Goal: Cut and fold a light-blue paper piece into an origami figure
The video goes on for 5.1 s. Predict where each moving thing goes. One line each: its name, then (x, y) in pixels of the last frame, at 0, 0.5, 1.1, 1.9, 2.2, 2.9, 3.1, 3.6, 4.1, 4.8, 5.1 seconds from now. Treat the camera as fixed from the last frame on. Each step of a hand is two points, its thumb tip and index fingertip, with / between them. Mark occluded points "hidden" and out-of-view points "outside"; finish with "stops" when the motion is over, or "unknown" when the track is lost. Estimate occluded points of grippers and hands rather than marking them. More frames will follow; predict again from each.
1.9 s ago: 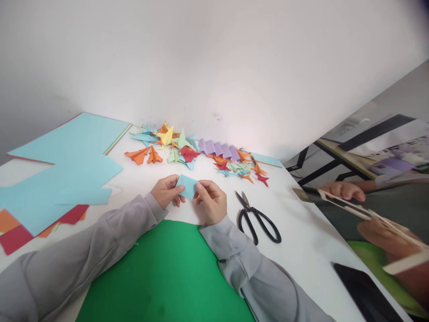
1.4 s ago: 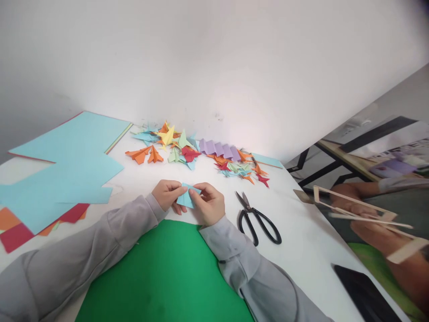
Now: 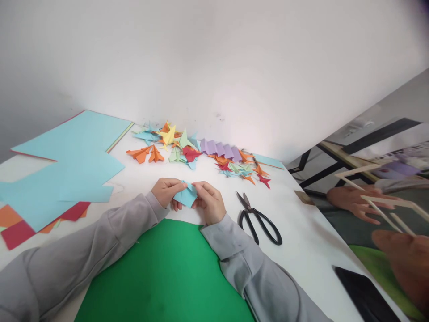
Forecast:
right hand: (196, 185)/(191, 187) (187, 193)/(189, 188) (182, 195)/(188, 198) (182, 196)/(185, 202) (184, 194)/(185, 202) (182, 198)/(186, 204) (182, 198)/(186, 204) (182, 197)/(187, 204) (183, 197)/(186, 205) (182, 196)/(187, 205) (182, 195)/(192, 208)

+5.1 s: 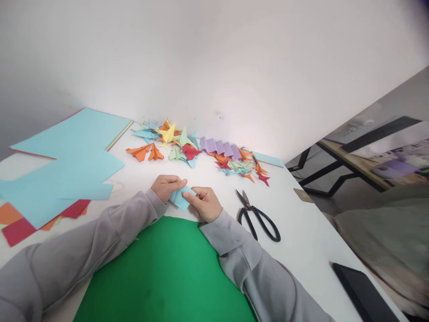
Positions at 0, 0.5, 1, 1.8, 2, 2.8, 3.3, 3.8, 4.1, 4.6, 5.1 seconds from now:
small folded light-blue paper: (182, 198) (180, 202) (181, 201) (180, 197) (180, 196) (188, 199) (187, 203) (188, 192) (187, 189) (183, 194) (188, 186)
left hand: (192, 181)/(181, 190) (191, 181)/(179, 193) (192, 183)/(181, 194) (191, 181)/(177, 190) (189, 177)/(179, 189) (194, 204)/(188, 203) (194, 208)/(190, 204) (194, 193)/(186, 190) (193, 186)/(185, 185) (193, 185)/(185, 189) (191, 181)/(179, 191)
right hand: (181, 193)/(191, 206) (182, 192)/(185, 208) (175, 199)/(185, 208) (172, 204)/(187, 204) (174, 202)/(188, 203) (190, 185)/(197, 200) (188, 188)/(192, 205) (192, 184)/(195, 203) (185, 190)/(189, 207) (180, 193)/(185, 210) (185, 187)/(184, 203)

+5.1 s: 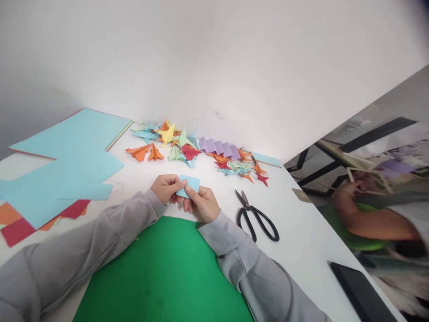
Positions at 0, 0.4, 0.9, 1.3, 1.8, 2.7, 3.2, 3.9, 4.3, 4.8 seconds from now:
left hand: (191, 181)/(179, 191) (189, 176)/(182, 191) (191, 180)/(182, 190) (181, 167)/(179, 186) (186, 174)/(180, 189) (192, 186)/(186, 182) (189, 185)/(186, 180) stops
right hand: (185, 187)/(183, 203) (183, 190)/(183, 202) (183, 193)/(184, 207) (183, 189)/(186, 207) (183, 190)/(185, 205) (191, 184)/(193, 183) (190, 186)/(191, 182) (191, 186)/(191, 182) (192, 186)/(193, 184) (191, 186)/(191, 181)

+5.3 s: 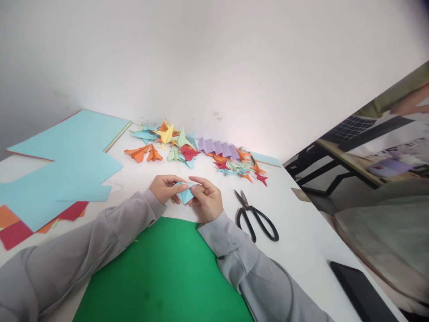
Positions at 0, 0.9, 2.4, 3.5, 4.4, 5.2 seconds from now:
small folded light-blue paper: (185, 193) (186, 195) (184, 201) (186, 206) (186, 206) (185, 202)
left hand: (192, 187)/(187, 185) (192, 187)/(186, 189) (193, 188)/(182, 196) (193, 202)/(188, 204) (191, 195)/(175, 201) (195, 195)/(184, 197)
right hand: (190, 186)/(189, 180) (190, 184)/(189, 194) (186, 186)/(188, 200) (187, 189)/(184, 204) (190, 187)/(195, 206) (187, 188)/(187, 202)

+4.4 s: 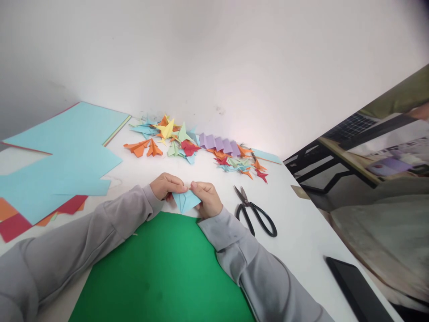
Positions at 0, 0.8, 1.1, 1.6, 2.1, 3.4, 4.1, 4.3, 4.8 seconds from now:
small folded light-blue paper: (186, 200) (185, 197) (186, 197) (186, 197) (189, 186) (186, 186) (189, 180) (186, 177) (185, 175)
left hand: (191, 190)/(175, 195) (195, 190)/(184, 192) (193, 190)/(187, 194) (192, 188)/(187, 197) (196, 194)/(188, 194) (192, 179)/(185, 185) (190, 189)/(187, 184) (188, 180)/(185, 180) (186, 176)/(179, 161)
right hand: (191, 182)/(195, 201) (188, 183)/(187, 197) (190, 180)/(189, 197) (190, 179)/(188, 198) (198, 173)/(193, 193) (192, 179)/(193, 190) (197, 175)/(190, 186) (199, 175)/(191, 180) (190, 186)/(186, 177)

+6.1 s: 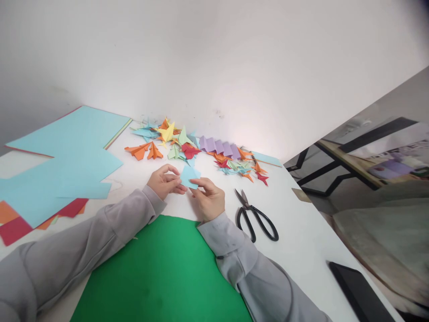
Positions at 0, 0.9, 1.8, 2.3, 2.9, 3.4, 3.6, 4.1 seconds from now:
left hand: (186, 181)/(178, 175) (188, 186)/(185, 183) (193, 188)/(179, 186) (193, 188)/(177, 183) (194, 188)/(190, 189) (193, 190)/(190, 191) (191, 189)/(191, 191) (187, 186)/(188, 188)
right hand: (191, 187)/(189, 181) (189, 186)/(191, 182) (191, 183)/(197, 184) (192, 183)/(201, 182) stops

